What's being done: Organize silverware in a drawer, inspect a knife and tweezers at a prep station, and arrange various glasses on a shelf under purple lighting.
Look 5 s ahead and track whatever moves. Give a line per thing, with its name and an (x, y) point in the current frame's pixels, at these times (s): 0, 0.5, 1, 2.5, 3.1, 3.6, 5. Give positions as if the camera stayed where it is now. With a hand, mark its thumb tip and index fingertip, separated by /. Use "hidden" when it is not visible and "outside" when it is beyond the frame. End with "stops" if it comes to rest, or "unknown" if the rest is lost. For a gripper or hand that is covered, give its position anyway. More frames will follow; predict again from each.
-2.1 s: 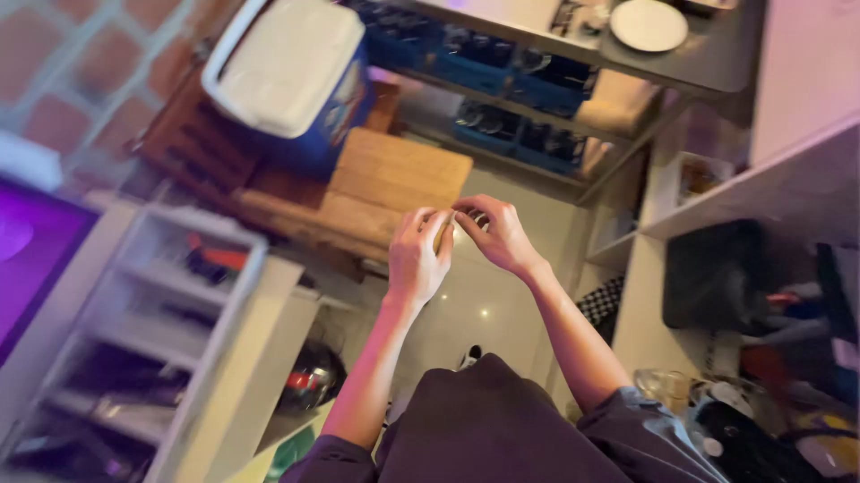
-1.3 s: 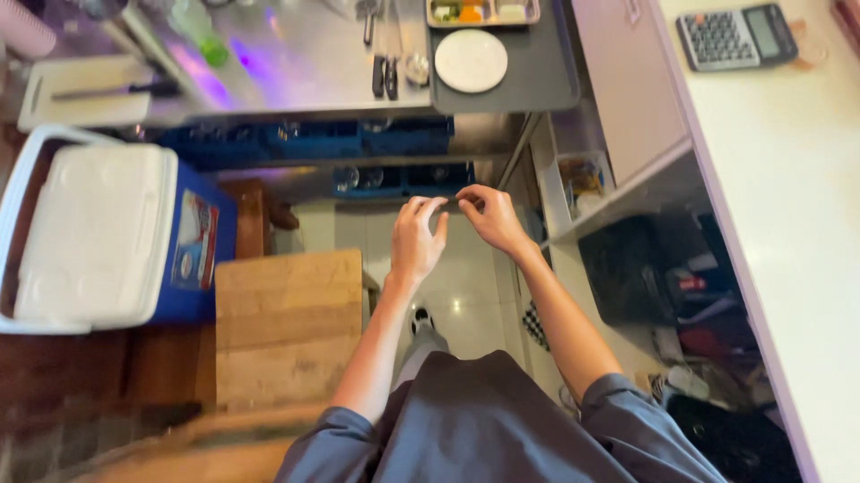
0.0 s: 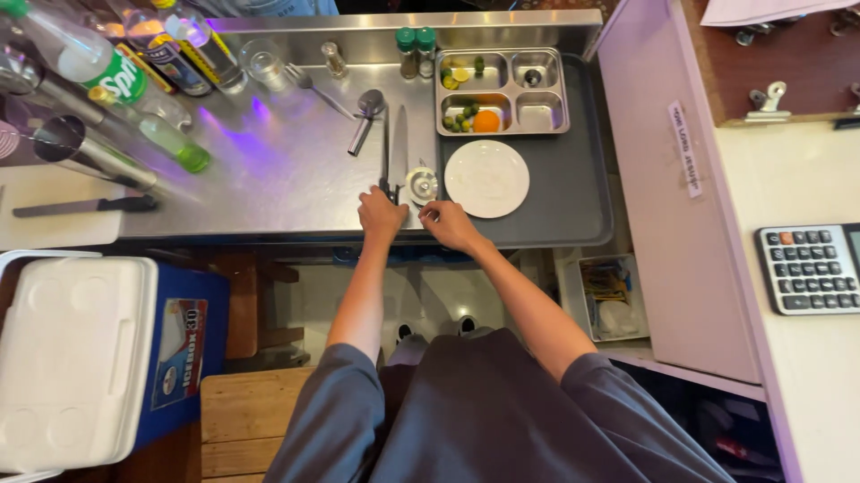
pair of black-handled knives: (394, 168) (406, 191) (413, 205) (248, 309) outside outside outside
steel pizza cutter: (365, 119) (365, 119) (373, 116) (137, 425) outside outside hidden
left hand: (406, 207)/(375, 193) (418, 222)/(408, 224) (371, 167)/(363, 144) (158, 432)/(150, 418) outside outside outside
right hand: (422, 219)/(421, 217) (401, 202)/(398, 213) (401, 216)/(396, 224) (253, 371)/(259, 370) outside outside outside

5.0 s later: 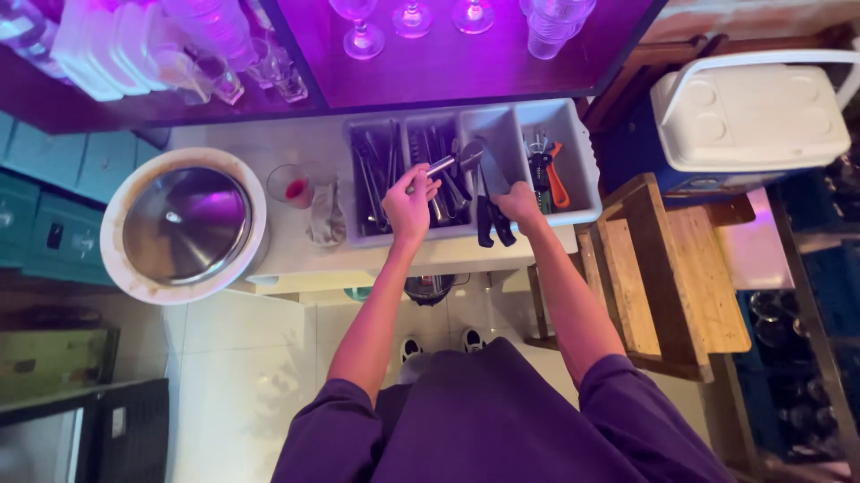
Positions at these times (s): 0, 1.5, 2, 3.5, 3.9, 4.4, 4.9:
pair of black-handled knives: (492, 195) (491, 187) (497, 211) (491, 194) (491, 194) (506, 199) (504, 195)
steel pizza cutter: (450, 162) (561, 147) (487, 164) (481, 158) stops
orange peeler: (555, 177) (555, 177) (555, 177) (556, 149) (536, 168) stops
left hand: (423, 171)/(427, 164) (515, 217)/(488, 193) (514, 232)/(487, 217) (500, 219)/(476, 204) (499, 218)/(476, 210) (519, 237)/(493, 204) (516, 248)/(495, 203)
right hand: (492, 198)/(505, 203) (561, 172)/(566, 171) (486, 187)/(497, 182) (570, 149)/(574, 145) (532, 201)/(545, 185) (510, 197)/(522, 181) (500, 208)/(514, 200)

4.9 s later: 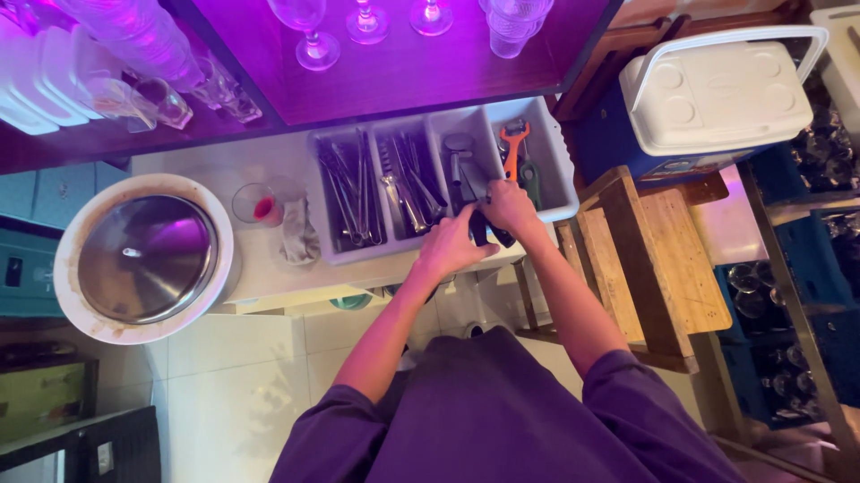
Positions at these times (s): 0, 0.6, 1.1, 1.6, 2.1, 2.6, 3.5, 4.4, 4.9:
pair of black-handled knives: (481, 195) (459, 206) stops
left hand: (496, 251)/(471, 205) (496, 223)/(498, 193) (643, 310)/(661, 286) outside outside outside outside outside outside
right hand: (478, 207)/(492, 198) (500, 230)/(513, 219) (649, 308)/(658, 300) (853, 444)/outside outside outside outside outside outside

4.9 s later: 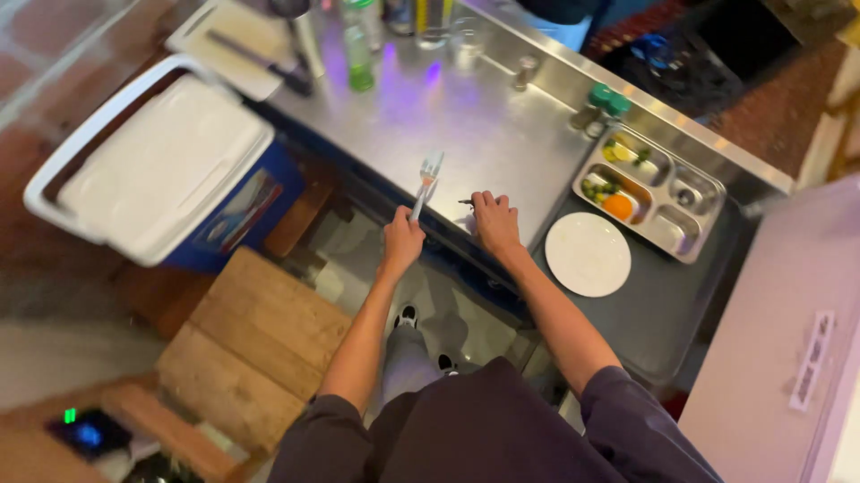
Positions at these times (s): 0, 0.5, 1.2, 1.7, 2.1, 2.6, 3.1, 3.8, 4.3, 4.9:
large steel fork: (426, 185) outside outside outside outside hidden outside hidden hidden hidden
round metal strainer: (480, 205) (187, 481) outside outside outside hidden hidden hidden hidden hidden
left hand: (415, 218)/(413, 215) (207, 383)/(207, 375) outside outside outside outside outside outside outside outside
right hand: (481, 225)/(477, 203) (206, 352)/(204, 342) outside outside outside outside outside outside outside outside

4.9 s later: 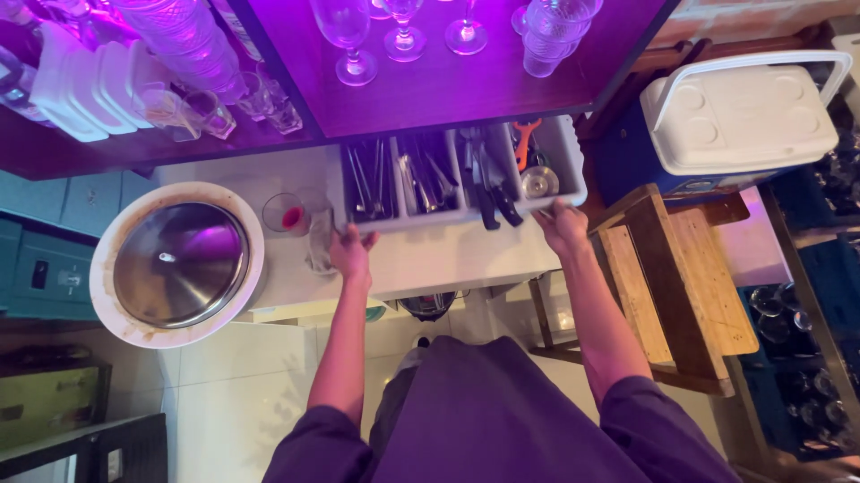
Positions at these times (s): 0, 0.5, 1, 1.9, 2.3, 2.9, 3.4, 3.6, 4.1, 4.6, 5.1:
gray cutlery tray: (457, 172) (449, 160) (438, 148) (438, 145) (440, 147) (441, 156) (454, 143) stops
stack of clear plastic cups: (554, 32) (554, 32) (554, 32) (554, 32) (554, 32) (554, 32) (554, 32) (554, 32) (554, 32) (566, 1) (533, 56)
left hand: (351, 222)/(345, 216) (367, 202)/(379, 195) (355, 168)/(365, 159) (354, 157)/(367, 154) (372, 177)/(379, 177) (375, 191)/(380, 188) (408, 220)/(415, 225) (417, 208)/(424, 213) (535, 25)/outside outside (491, 52)/(504, 36)
right hand: (557, 200)/(549, 194) (542, 182)/(515, 180) (530, 148)/(502, 147) (532, 134)/(508, 140) (541, 155)/(521, 153) (540, 170)/(521, 168) (474, 219)/(468, 233) (470, 210)/(464, 210) (623, 10)/(612, 1) outside (584, 57)/(552, 34)

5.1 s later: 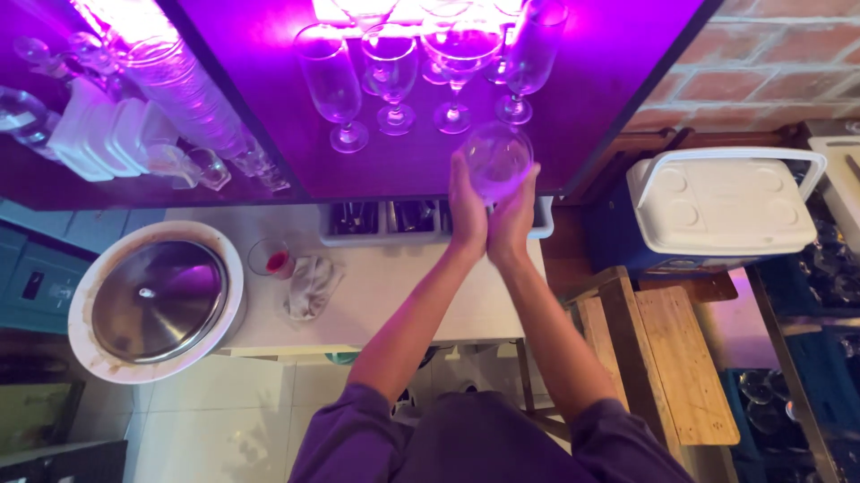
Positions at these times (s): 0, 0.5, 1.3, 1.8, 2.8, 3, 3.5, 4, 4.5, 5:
stack of clear plastic cups: (496, 161) (386, 284) (350, 285) (336, 276) (328, 281) stops
tall champagne flute: (335, 86) (335, 86) (335, 86) (335, 86) (335, 86) (333, 81) (333, 105) (414, 281) stops
wide margarita glass: (460, 60) (460, 60) (460, 60) (460, 60) (460, 60) (465, 65) (480, 108) (492, 273) (472, 273) (472, 274)
left hand: (454, 159)/(471, 141) (356, 288)/(371, 271) (327, 282)/(344, 270) (303, 277)/(316, 270) (363, 121)/(278, 98) (359, 110)/(286, 79) (363, 134)/(307, 105) (430, 305)/(403, 266) (432, 292)/(408, 263) (427, 295)/(401, 267)
right hand: (538, 171)/(513, 144) (421, 275)/(401, 260) (374, 276)/(360, 268) (360, 274)/(360, 262) (443, 89)/(482, 58) (439, 87)/(469, 57) (441, 143)/(464, 113) (459, 297)/(474, 266) (447, 295)/(462, 269) (449, 295)/(464, 266)

